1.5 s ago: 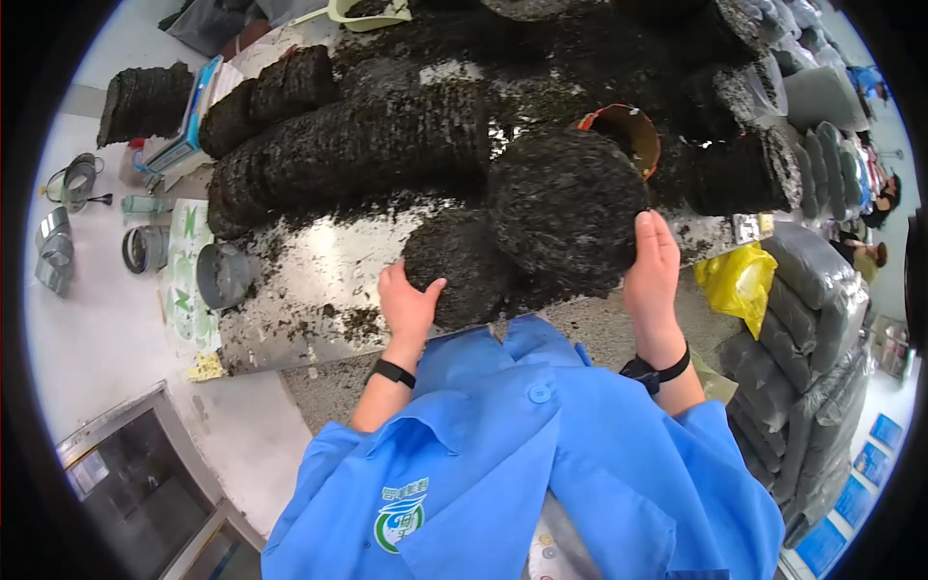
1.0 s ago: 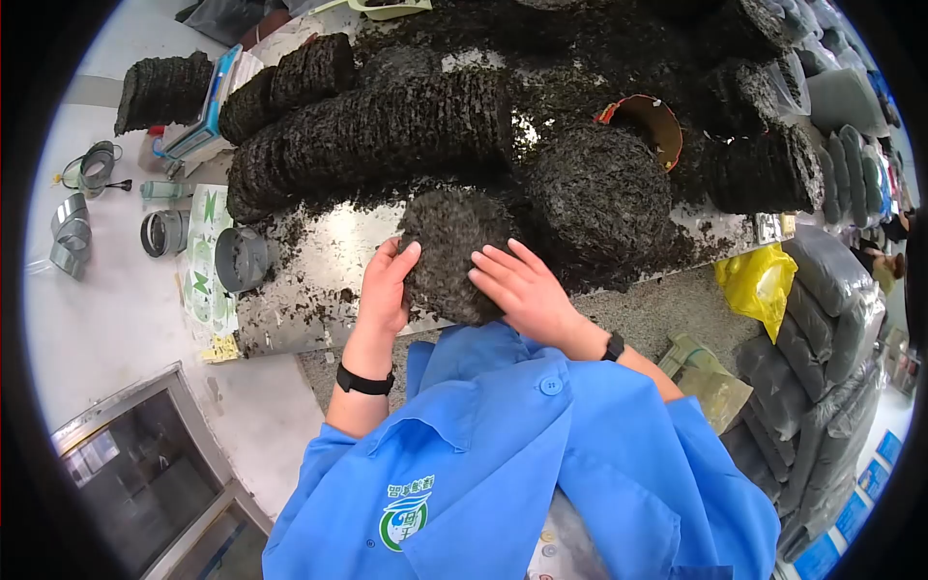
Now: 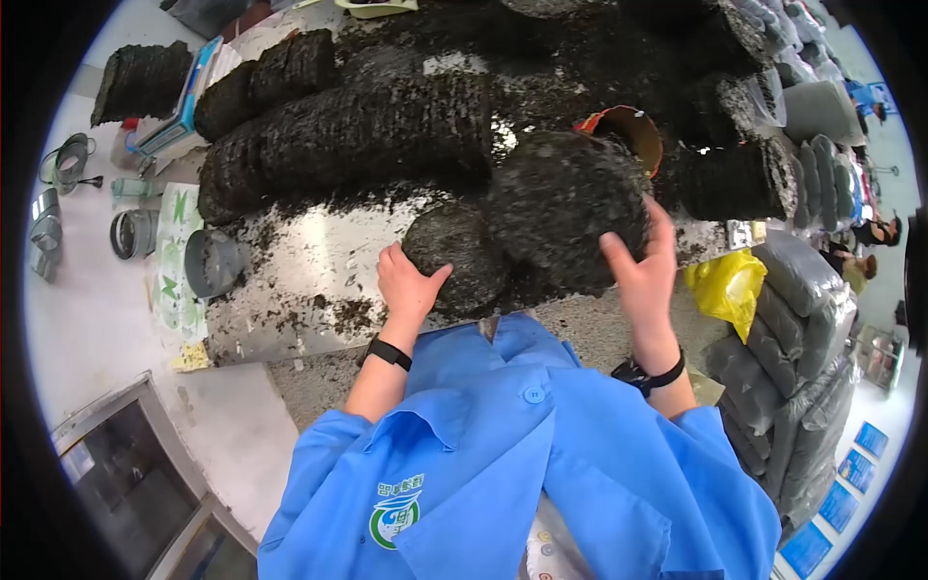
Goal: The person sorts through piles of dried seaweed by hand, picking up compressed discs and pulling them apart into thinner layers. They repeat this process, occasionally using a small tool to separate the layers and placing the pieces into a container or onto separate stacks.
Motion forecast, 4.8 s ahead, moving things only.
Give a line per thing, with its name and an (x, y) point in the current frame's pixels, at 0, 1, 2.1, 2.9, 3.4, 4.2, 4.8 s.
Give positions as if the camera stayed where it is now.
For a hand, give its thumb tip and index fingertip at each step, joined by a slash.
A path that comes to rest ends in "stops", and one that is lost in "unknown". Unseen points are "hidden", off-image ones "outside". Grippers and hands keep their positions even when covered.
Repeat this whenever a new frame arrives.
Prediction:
round dried seaweed disc: (568, 210) (580, 207) (652, 131) (661, 119) (683, 121) stops
left hand: (440, 265)/(398, 244) (556, 204)/(527, 163) (691, 129)/(692, 123) (697, 115)/(699, 109) (655, 121)/(652, 117) (695, 115)/(699, 110) (676, 135)/(679, 129)
right hand: (609, 233)/(640, 198) (625, 215)/(654, 184) (698, 160)/(691, 144) (697, 139)/(697, 127) (718, 144)/(715, 134) (711, 143)/(705, 131) (711, 141)/(706, 131)

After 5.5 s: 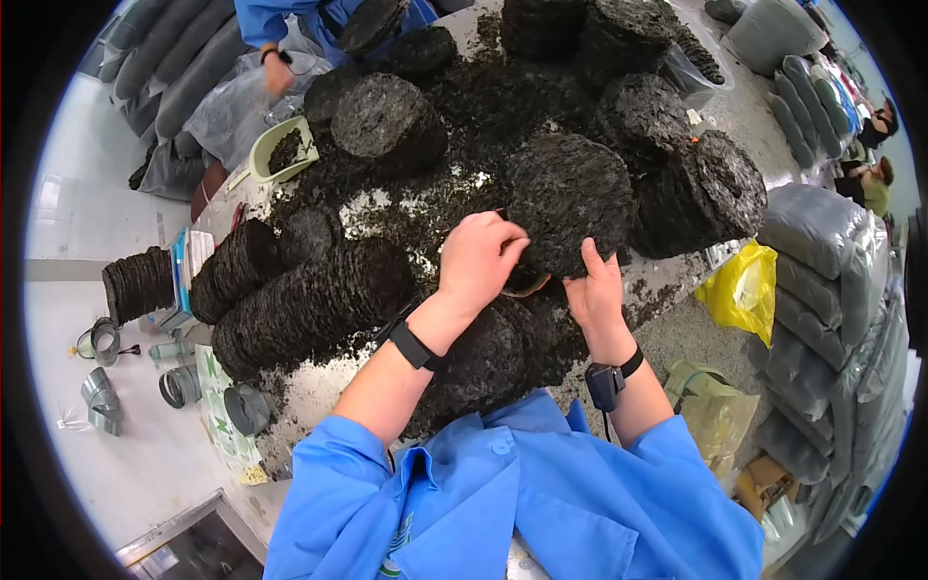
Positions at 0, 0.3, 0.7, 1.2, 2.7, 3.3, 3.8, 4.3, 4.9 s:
round dried seaweed disc: (567, 203) (547, 223) (557, 231) (450, 362) (379, 408) stops
left hand: (520, 242)/(517, 238) (551, 232)/(551, 224) (513, 224)/(504, 217) (332, 331)/(336, 327) (361, 397)/(354, 392) (357, 354)/(357, 354) (338, 351)/(334, 347) (381, 399)/(378, 398) (319, 323)/(322, 322)
right hand: (588, 238)/(592, 222) (563, 267)/(565, 240) (584, 264)/(587, 243) (513, 390)/(481, 379) (412, 455)/(391, 440) (410, 439)/(396, 427) (413, 441)/(402, 428) (411, 438)/(402, 425) (415, 445)/(397, 432)

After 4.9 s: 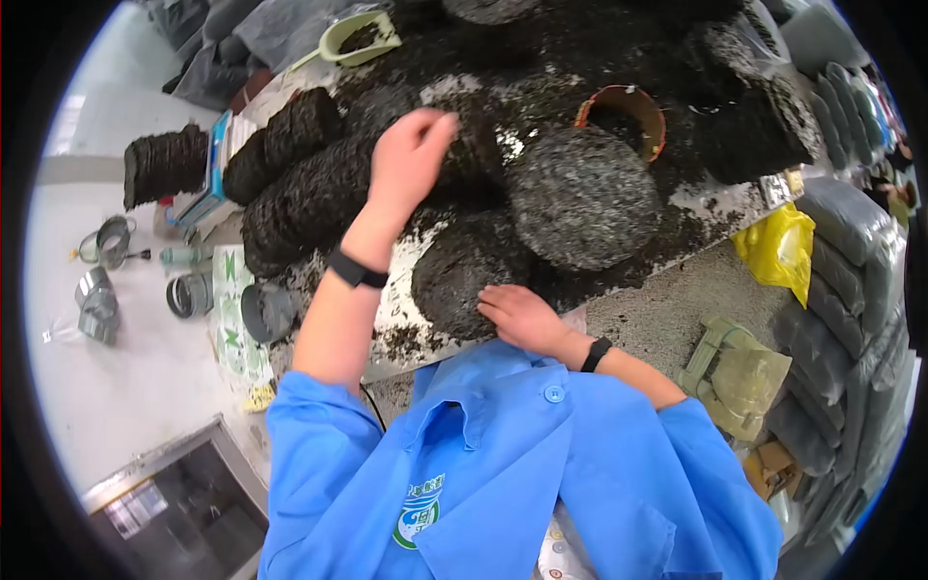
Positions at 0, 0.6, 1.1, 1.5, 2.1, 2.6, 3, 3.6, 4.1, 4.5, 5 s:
tall stack of seaweed discs: (580, 215) (580, 215) (580, 215) (580, 215) (580, 215) (580, 215) (580, 215) (580, 215) (580, 215) (580, 215) (562, 198)
round dried seaweed disc: (468, 275) (470, 273) (479, 267) (512, 232) (599, 197) (599, 197) (599, 197) hidden hidden hidden hidden
round dried seaweed disc: hidden hidden hidden (479, 271) (479, 271) (479, 271) (477, 274) (600, 185) hidden hidden hidden
round dried seaweed disc: hidden hidden hidden hidden hidden hidden hidden (453, 275) (560, 150) (576, 185) hidden
left hand: (451, 121)/(447, 129) (437, 297)/(430, 296) (452, 302)/(448, 301) (361, 265)/(359, 265) (623, 84)/(619, 60) (461, 281)/(419, 269) (403, 269)/(426, 269) (389, 281)/(407, 273) (534, 222)/(546, 177) (487, 268)/(472, 244) (559, 185)/(538, 144)
right hand: (501, 327)/(483, 308) (486, 323)/(457, 303) (483, 316)/(467, 300) (528, 242)/(533, 213) (708, 187)/(707, 174) (628, 313)/(626, 304) (488, 326)/(452, 286) (618, 198)/(616, 180) (703, 211)/(699, 196) (739, 231)/(726, 222) (628, 201)/(624, 212)

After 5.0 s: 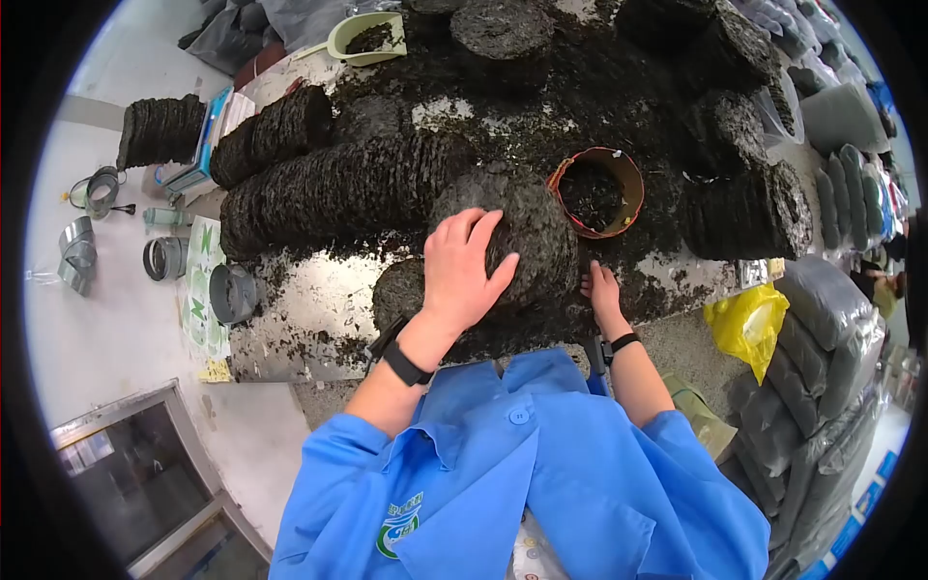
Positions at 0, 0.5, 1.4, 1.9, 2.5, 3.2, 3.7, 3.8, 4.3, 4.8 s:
tall stack of seaweed discs: (519, 254) (515, 276) (575, 302) (569, 295) (566, 301) (580, 287) (587, 283) (579, 287) (569, 290) (579, 298)
left hand: (506, 257)/(493, 212) (453, 282)/(441, 256) (462, 273)/(465, 261) (463, 276)/(484, 284) (460, 304)/(466, 318) (532, 330)/(541, 322) (541, 319)/(545, 311) (573, 258)/(571, 256) (448, 320)/(425, 347) (469, 309)/(484, 297)
right hand: (593, 261)/(587, 270) (599, 262)/(577, 262) (677, 306)/(657, 291) (668, 284)/(648, 280) (667, 258)/(651, 253) (633, 264)/(643, 250) (630, 262)/(640, 247) (631, 262)/(640, 248) (642, 255)/(638, 247) (669, 267)/(650, 257)

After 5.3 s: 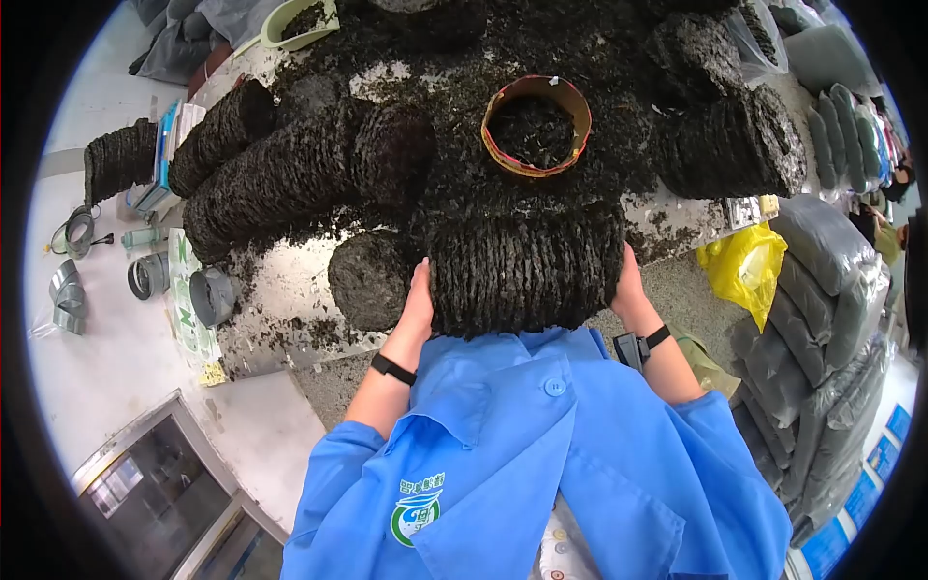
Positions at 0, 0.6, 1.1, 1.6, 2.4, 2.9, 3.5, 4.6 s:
tall stack of seaweed discs: (525, 271) (510, 256) (524, 232) (508, 248) (522, 229) (504, 245) (539, 241) (691, 225)
left hand: (423, 261)/(447, 257) (427, 304)/(430, 308) (501, 285)/(500, 271) (514, 110)/(507, 92) (495, 278)/(499, 268) (477, 141)/(463, 148) (438, 299)/(432, 270) (560, 189)/(601, 201)
right hand: (622, 239)/(595, 235) (584, 237)/(613, 201) unknown

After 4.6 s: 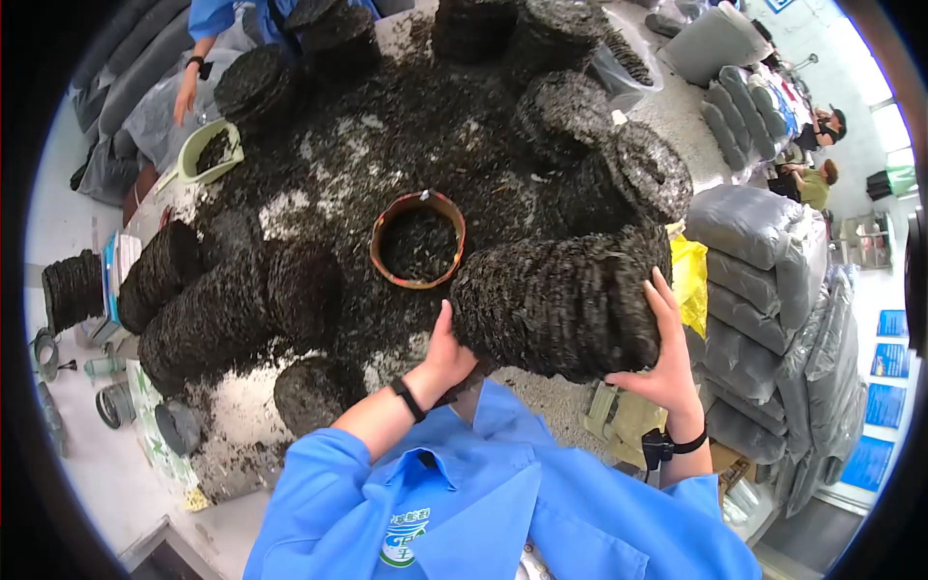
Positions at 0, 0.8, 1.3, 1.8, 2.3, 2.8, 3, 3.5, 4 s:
tall stack of seaweed discs: (558, 304) (540, 164) (528, 194) stops
round dried seaweed disc: hidden hidden (301, 394) (303, 405) (286, 413) (291, 406) (346, 372) (334, 377) (334, 377)
small flat metal scraper: hidden hidden hidden (395, 384) (376, 408) (393, 405) stops
left hand: (445, 298)/(488, 294) (474, 238)/(498, 239) (321, 404)/(303, 397) (303, 422)/(270, 416) (286, 423)/(258, 417) (281, 421)/(260, 413) (299, 424)/(268, 412) (302, 425)/(271, 415) (304, 429)/(275, 422)
right hand: (606, 380)/(649, 283) (553, 214)/(541, 142) (565, 221)/(581, 182) (397, 405)/(391, 397) (348, 410)/(346, 393) (340, 413)/(335, 397) (394, 368)/(403, 358) (325, 425)/(323, 421) (358, 309)/(350, 303)

